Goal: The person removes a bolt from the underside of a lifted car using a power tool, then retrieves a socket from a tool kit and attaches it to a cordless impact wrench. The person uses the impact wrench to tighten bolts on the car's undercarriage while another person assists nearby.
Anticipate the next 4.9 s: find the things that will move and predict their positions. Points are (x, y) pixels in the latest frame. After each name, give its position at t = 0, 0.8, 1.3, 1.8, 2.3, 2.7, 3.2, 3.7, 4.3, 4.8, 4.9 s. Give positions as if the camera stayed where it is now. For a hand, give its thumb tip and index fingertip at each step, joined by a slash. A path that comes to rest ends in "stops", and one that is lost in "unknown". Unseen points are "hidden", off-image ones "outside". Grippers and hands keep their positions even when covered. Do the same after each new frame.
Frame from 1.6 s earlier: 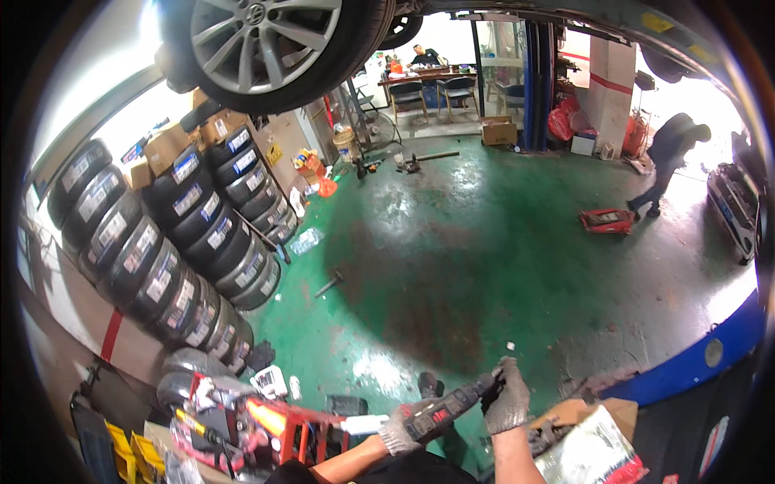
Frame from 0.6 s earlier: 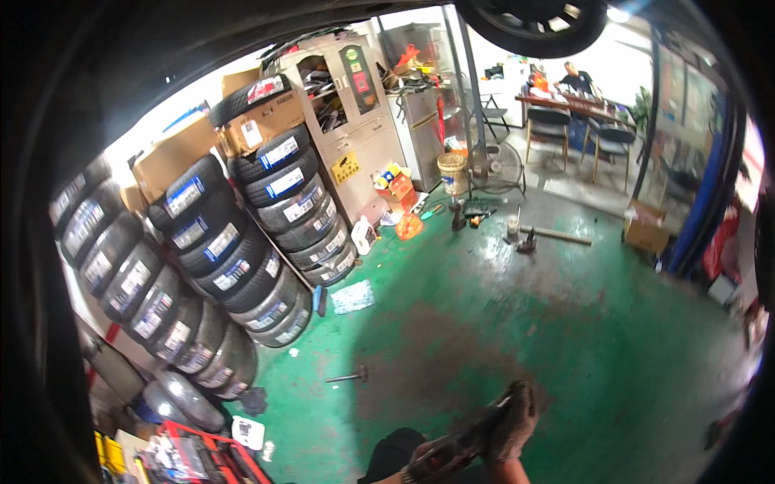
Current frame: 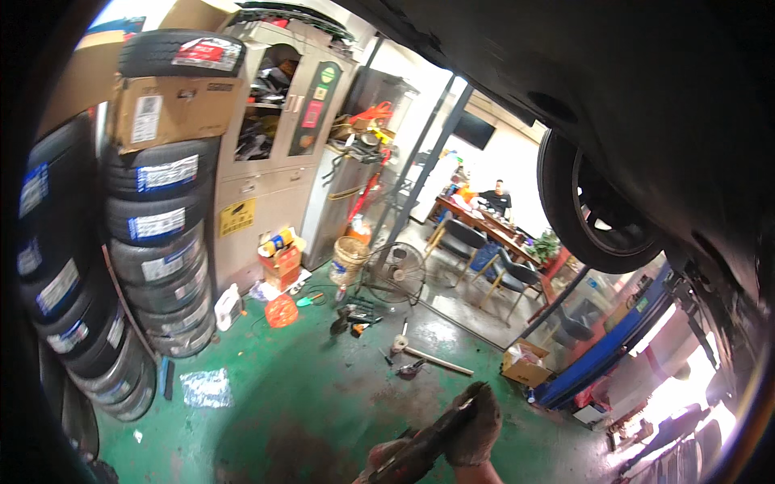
black and red cordless drill: (424, 445) (467, 226) (459, 161) (456, 165) (491, 204) (500, 206) (488, 186) (475, 163) (476, 160) (473, 154) (471, 151)
left hand: (426, 460)/(429, 443) (463, 241)/(484, 246) (473, 196)/(476, 193) (459, 221)/(461, 225) (500, 279)/(513, 285) (517, 301)/(543, 311) (498, 237)/(532, 234) (471, 184)/(503, 174) (489, 204)/(507, 186) (480, 184)/(500, 187) (468, 176)/(491, 176)
right hand: (485, 391)/(469, 393) (507, 147)/(499, 147) (483, 87)/(489, 72) (488, 65)/(502, 78) (499, 89)/(514, 79) (482, 62)/(488, 62) (503, 88)/(518, 79) (514, 88)/(527, 81) (501, 70)/(516, 74) (504, 73)/(511, 60) (507, 77)/(514, 64)

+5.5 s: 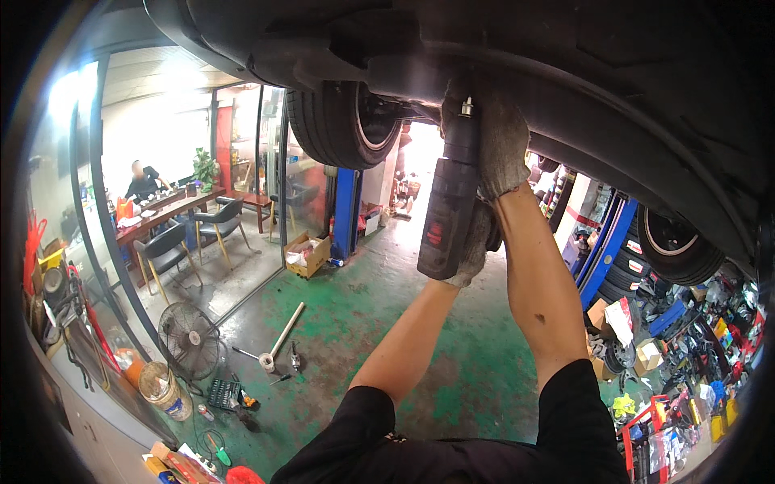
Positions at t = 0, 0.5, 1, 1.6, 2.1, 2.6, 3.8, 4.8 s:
left hand: (483, 210)/(472, 191) (486, 202)/(469, 178) (484, 195)/(462, 166) (455, 193)/(470, 169) (477, 202)/(485, 177) (487, 220)/(471, 196) (486, 210)/(482, 197) (483, 204)/(479, 190)
right hand: (467, 101)/(460, 74) (461, 99)/(459, 73) (447, 95)/(456, 70) (471, 199)/(482, 159) (451, 224)/(476, 187) (436, 103)/(432, 106) (427, 102)/(431, 103) (427, 101)/(430, 100)

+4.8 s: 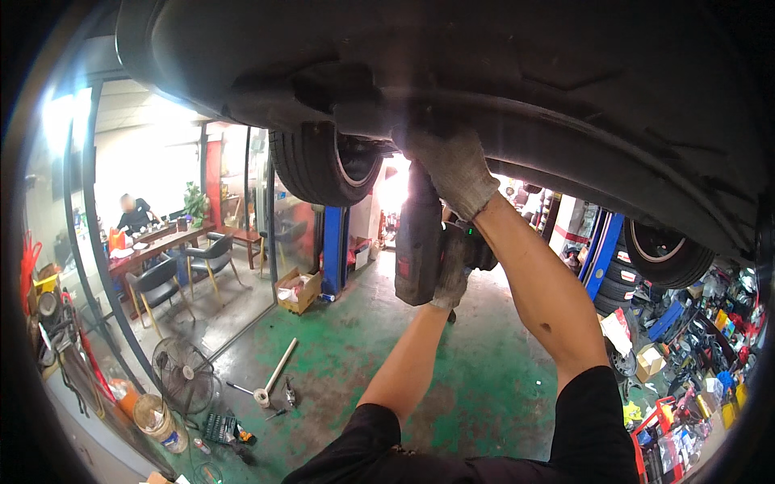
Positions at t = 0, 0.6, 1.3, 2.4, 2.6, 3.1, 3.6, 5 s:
left hand: (461, 237)/(457, 222) (458, 236)/(456, 223) (449, 235)/(450, 220) (428, 238)/(411, 208) (436, 243)/(420, 214) (457, 241)/(467, 216) (468, 243)/(450, 216) (448, 238)/(426, 208)
right hand: (395, 141)/(398, 139) (390, 140)/(395, 137) (450, 171)/(441, 156) (490, 177)/(497, 138) (491, 159)/(499, 124) (400, 173)/(412, 166) (403, 168)/(408, 171) (392, 218)/(415, 218)

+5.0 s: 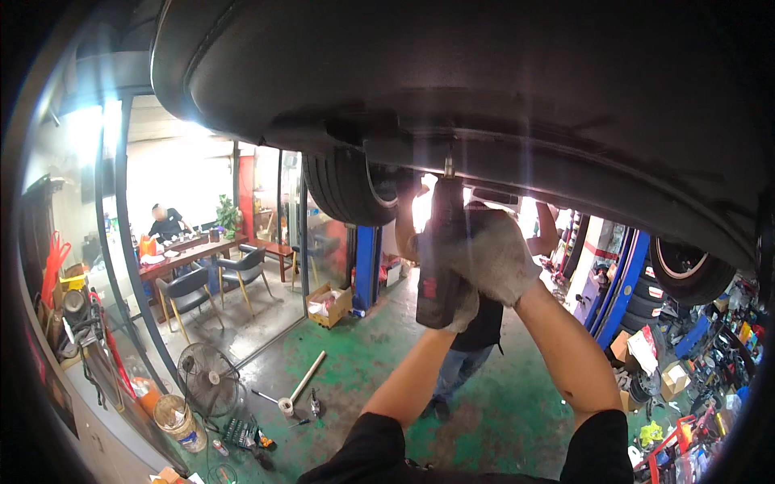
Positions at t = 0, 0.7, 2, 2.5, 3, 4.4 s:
black and red cordless drill: (441, 252) (437, 246) (494, 435) (562, 449) (636, 394) (647, 301)
left hand: (475, 259)/(453, 230) (476, 250)/(457, 223) (481, 461)/(490, 450) (537, 465)/(549, 454) (595, 387)/(613, 386) (629, 315)/(646, 299)
right hand: (421, 243)/(442, 241) (414, 224)/(432, 229) (582, 412)/(572, 396) (641, 425)/(631, 412) (697, 326)/(683, 325) (709, 254)/(709, 237)

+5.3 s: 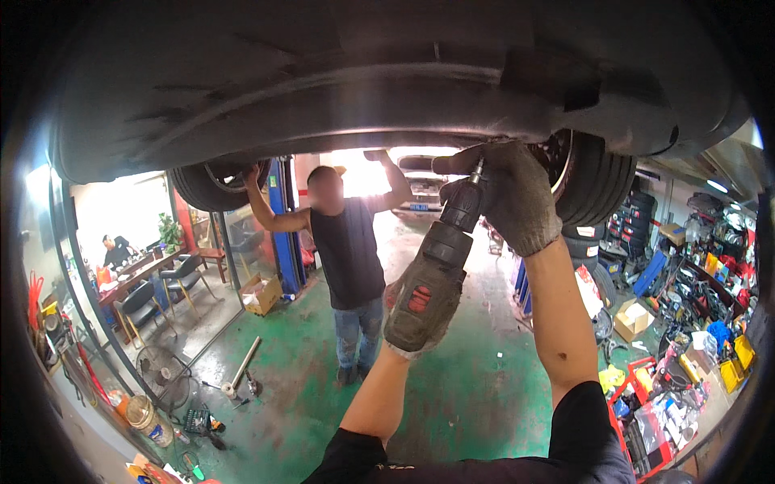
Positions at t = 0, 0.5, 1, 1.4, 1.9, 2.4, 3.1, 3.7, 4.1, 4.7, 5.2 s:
black and red cordless drill: (440, 263) (452, 290) (471, 260) (484, 233) (482, 228) (485, 226) (486, 224) (458, 228) (437, 264) (439, 319) (447, 320)
left hand: (401, 275)/(435, 257) (418, 300)/(447, 286) (467, 279)/(460, 249) (479, 253)/(473, 224) (448, 236)/(470, 225) (448, 233)/(475, 219) (453, 236)/(475, 221) (428, 248)/(451, 232) (433, 282)/(437, 261) (438, 345)/(442, 330) (453, 343)/(443, 315)
right hand: (473, 162)/(464, 153) (514, 172)/(481, 189) (493, 130)/(468, 151) (498, 96)/(464, 114) (491, 103)/(462, 90) (502, 88)/(473, 74) (497, 82)/(468, 73) (476, 113)/(457, 113) (493, 148)/(460, 137) (508, 237)/(491, 227) (460, 352)/(464, 336)

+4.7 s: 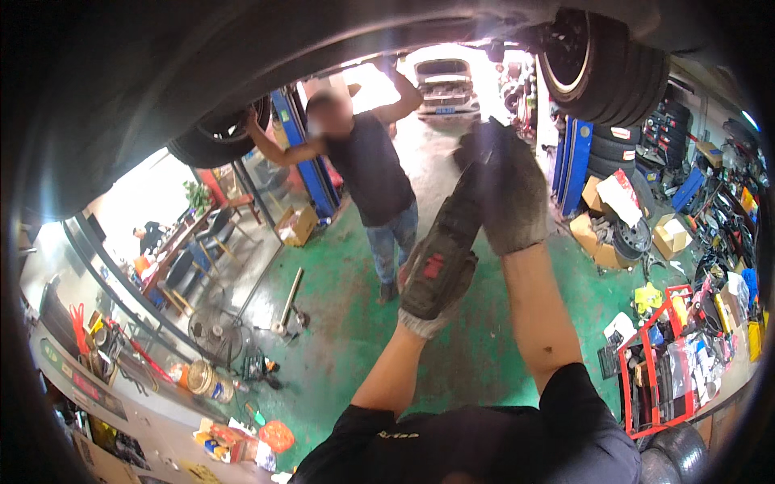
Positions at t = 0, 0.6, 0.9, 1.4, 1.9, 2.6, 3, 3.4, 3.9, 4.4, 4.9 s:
black and red cordless drill: (447, 238) (457, 240) (453, 259) (451, 285) (435, 296) (474, 256) (419, 179) (423, 180) (437, 167) (448, 160) (454, 162)
left hand: (452, 267)/(456, 249) (466, 264)/(454, 233) (427, 262)/(446, 246) (422, 280)/(444, 268) (420, 294)/(437, 277) (466, 270)/(445, 237) (400, 199)/(400, 182) (388, 196)/(408, 177) (434, 182)/(418, 159) (473, 184)/(466, 162) (462, 177)/(465, 164)
right hand: (518, 138)/(495, 127) (472, 277)/(472, 260) (563, 184)/(537, 169) (534, 173)/(500, 155) (522, 180)/(486, 161) (488, 120)/(447, 130) (402, 45)/(382, 22) (388, 18)/outside (409, 22)/outside (417, 8)/outside outside/(401, 8)

